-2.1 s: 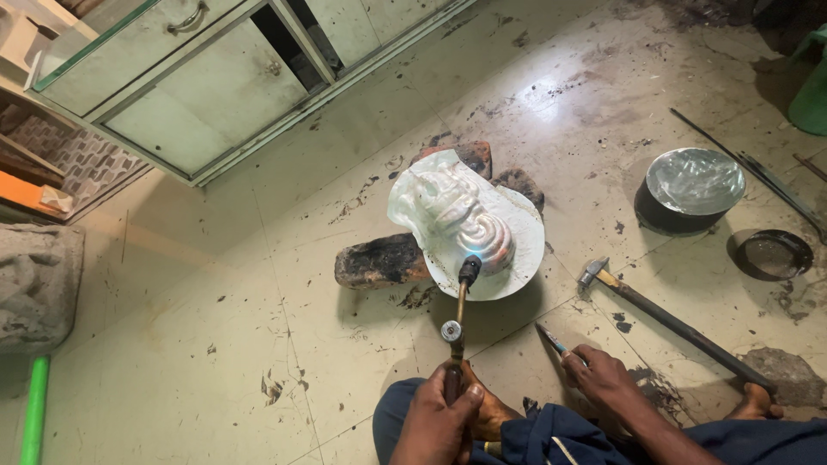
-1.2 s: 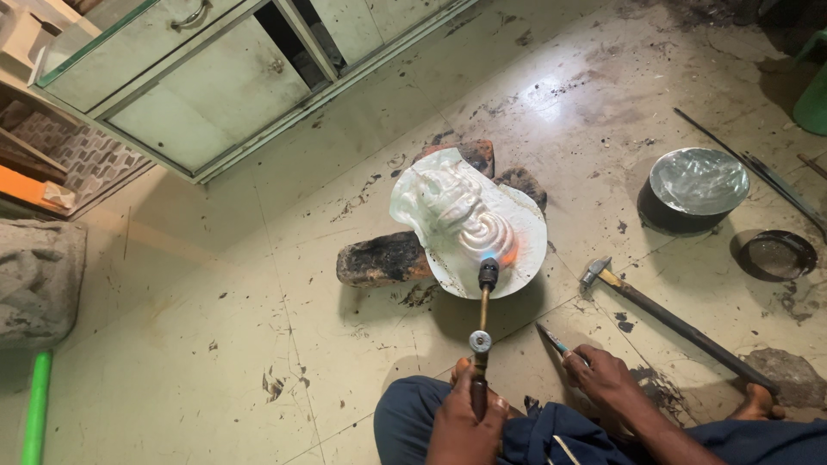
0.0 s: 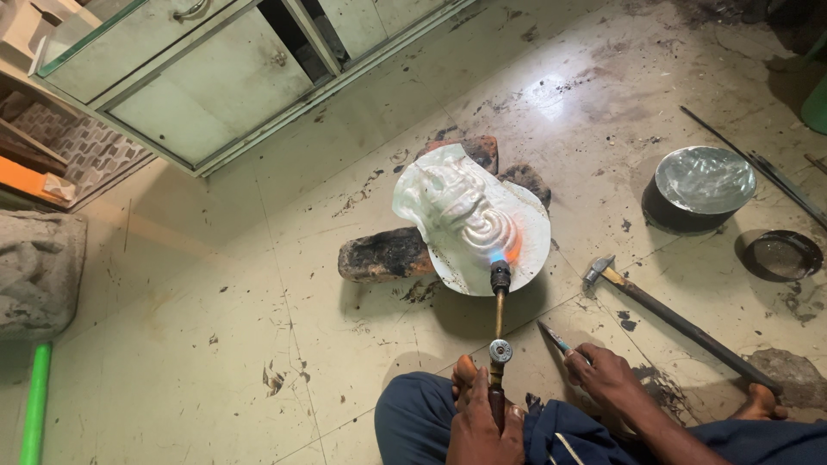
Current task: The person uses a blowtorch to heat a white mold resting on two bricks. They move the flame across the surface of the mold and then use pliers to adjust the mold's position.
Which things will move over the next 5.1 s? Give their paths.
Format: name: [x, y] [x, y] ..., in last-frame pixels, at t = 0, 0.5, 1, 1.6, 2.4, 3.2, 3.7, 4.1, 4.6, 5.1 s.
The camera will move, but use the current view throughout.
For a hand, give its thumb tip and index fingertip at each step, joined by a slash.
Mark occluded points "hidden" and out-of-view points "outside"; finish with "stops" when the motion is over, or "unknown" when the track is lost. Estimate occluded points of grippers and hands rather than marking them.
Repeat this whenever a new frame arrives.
brass blowtorch: [499, 350] [498, 349] [486, 346] [458, 326] [482, 346] [459, 331] [460, 329] [435, 320] [414, 317] [433, 327]
white embossed face mold: [470, 221] [470, 221] [470, 221] [470, 221] [470, 221] [470, 221] [466, 218] [465, 217] [471, 189] [460, 210]
teal-handled pliers: [562, 345] [563, 345] [564, 345] [565, 346] [564, 346] [587, 323] [578, 264] [571, 266] [565, 242] [465, 305]
left hand: [513, 412]/[479, 370] [511, 410]/[477, 368] [503, 404]/[469, 365] [475, 380]/[459, 355] [496, 404]/[469, 366] [475, 384]/[461, 355] [477, 385]/[460, 356] [455, 370]/[432, 342] [437, 367]/[414, 335] [454, 379]/[434, 347]
right hand: [570, 353]/[575, 377] [570, 353]/[574, 377] [572, 354]/[574, 376] [573, 356]/[574, 373] [571, 354]/[573, 374] [596, 338]/[590, 350] [589, 269]/[593, 279] [578, 260]/[574, 283] [578, 248]/[571, 267] [462, 316]/[459, 331]

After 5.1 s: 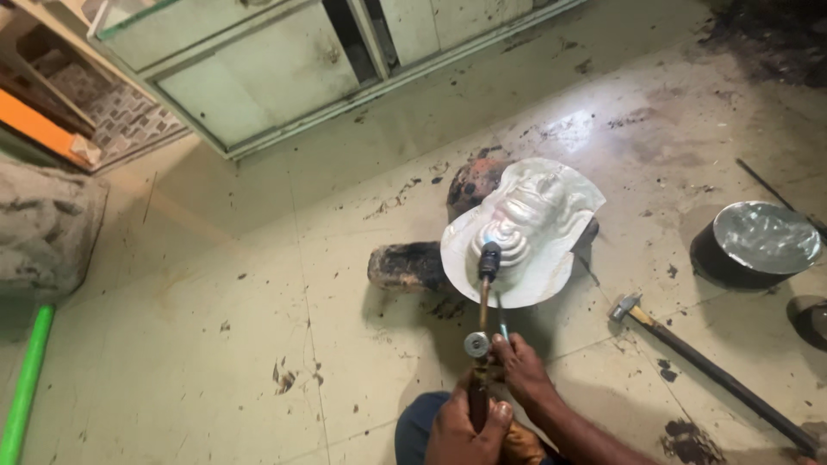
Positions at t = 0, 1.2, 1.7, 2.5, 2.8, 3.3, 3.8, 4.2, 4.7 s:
brass blowtorch: [481, 345] [471, 362] [482, 382] [505, 380] [531, 377] [515, 396] [511, 396] [514, 394] [529, 385]
teal-handled pliers: [503, 327] [595, 399] stops
left hand: [501, 402]/[477, 366] [490, 418]/[466, 390] [500, 437]/[481, 390] [516, 437]/[487, 391] [540, 431]/[504, 384] [528, 455]/[488, 401] [524, 452]/[484, 401] [526, 451]/[484, 398] [538, 441]/[497, 386]
right hand: [499, 338]/[493, 353] [607, 405]/[604, 427] [601, 402]/[602, 430] [601, 406]/[604, 434] stops

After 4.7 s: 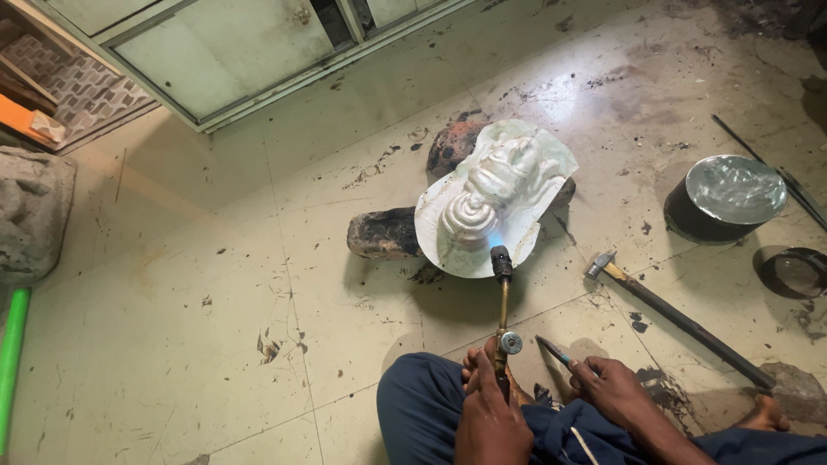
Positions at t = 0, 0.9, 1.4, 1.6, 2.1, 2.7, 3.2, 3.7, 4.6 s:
brass blowtorch: [503, 344] [457, 342] [469, 344] [483, 348] [489, 339] [471, 312] [469, 296] [469, 282] [459, 273]
left hand: [512, 395]/[472, 346] [472, 388]/[446, 350] [481, 395]/[454, 357] [493, 399]/[465, 354] [500, 387]/[469, 349] [488, 362]/[451, 332] [488, 338]/[455, 311] [486, 330]/[467, 309] [476, 323]/[464, 319]

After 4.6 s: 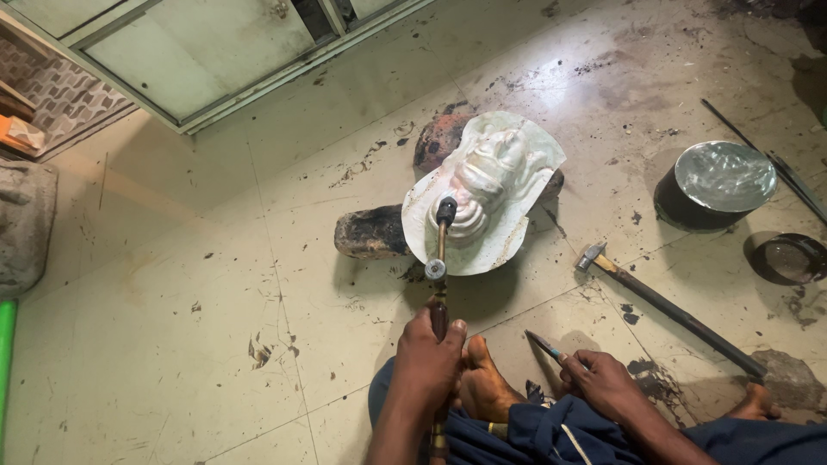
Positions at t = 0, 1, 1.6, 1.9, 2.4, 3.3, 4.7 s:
brass blowtorch: [439, 273] [491, 288] [515, 298] [477, 326] [432, 306] [393, 273] [522, 311]
left hand: [458, 323]/[447, 318] [505, 341]/[469, 310] [526, 354]/[490, 312] [490, 379]/[461, 341] [453, 354]/[443, 349] [413, 298]/[401, 308] [533, 365]/[495, 329]
right hand: [563, 356]/[565, 384] [563, 363]/[570, 379] [560, 380]/[571, 369] [555, 384]/[571, 369] [557, 383]/[573, 377] [560, 373]/[576, 373] [543, 341]/[547, 280]

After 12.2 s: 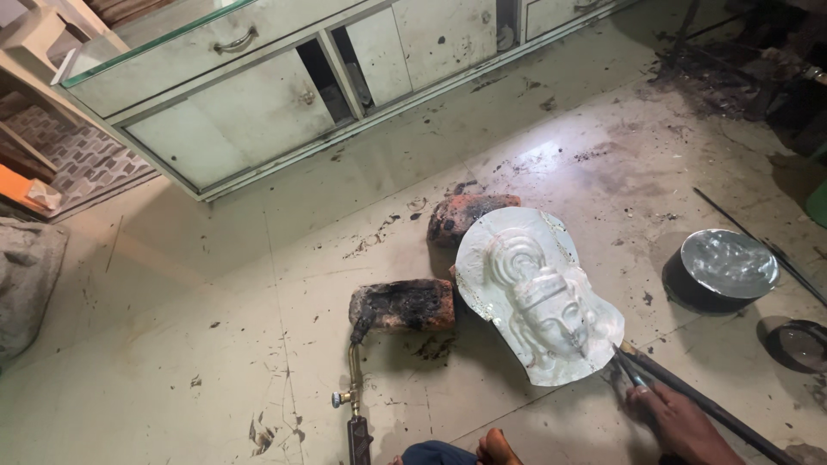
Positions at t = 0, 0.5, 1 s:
right hand: [642, 390]/[636, 397] [643, 391]/[644, 397] [636, 385]/[650, 379]

